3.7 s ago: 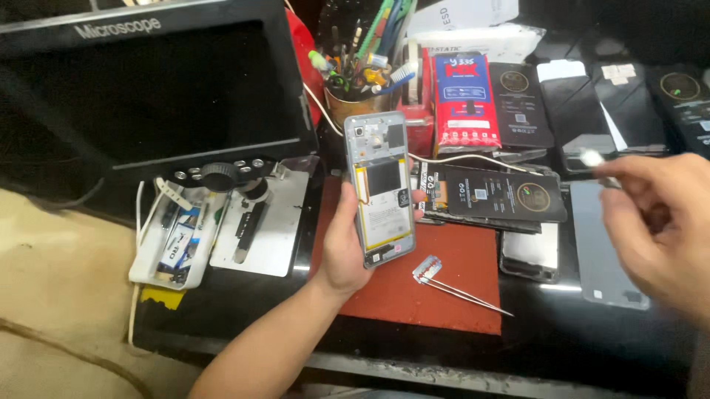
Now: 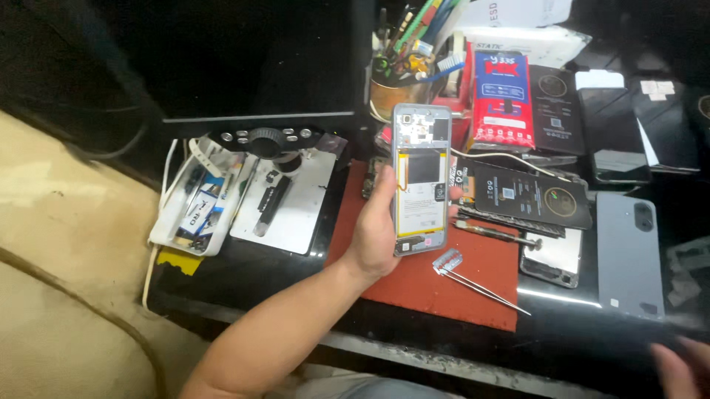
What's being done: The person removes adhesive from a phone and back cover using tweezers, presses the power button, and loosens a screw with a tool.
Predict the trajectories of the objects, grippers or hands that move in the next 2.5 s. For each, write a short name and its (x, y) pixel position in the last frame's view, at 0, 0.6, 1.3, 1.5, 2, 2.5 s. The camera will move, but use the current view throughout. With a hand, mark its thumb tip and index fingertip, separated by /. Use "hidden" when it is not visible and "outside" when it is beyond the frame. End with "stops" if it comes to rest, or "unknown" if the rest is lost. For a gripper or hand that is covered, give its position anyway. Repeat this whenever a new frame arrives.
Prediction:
opened smartphone with exposed battery: (420, 180) (412, 172) (409, 162) (407, 165) (460, 202) (463, 201)
precision screwdriver: (496, 234) (483, 226) (486, 241) (477, 222) (559, 189) (554, 189)
metal tweezers: (484, 290) (484, 290) (458, 233) (467, 232) (498, 230) (498, 230)
left hand: (389, 168)/(431, 154) (378, 159)/(435, 151) (381, 157)/(432, 139) (378, 157)/(420, 130) (429, 186)/(470, 184) (439, 192)/(472, 179)

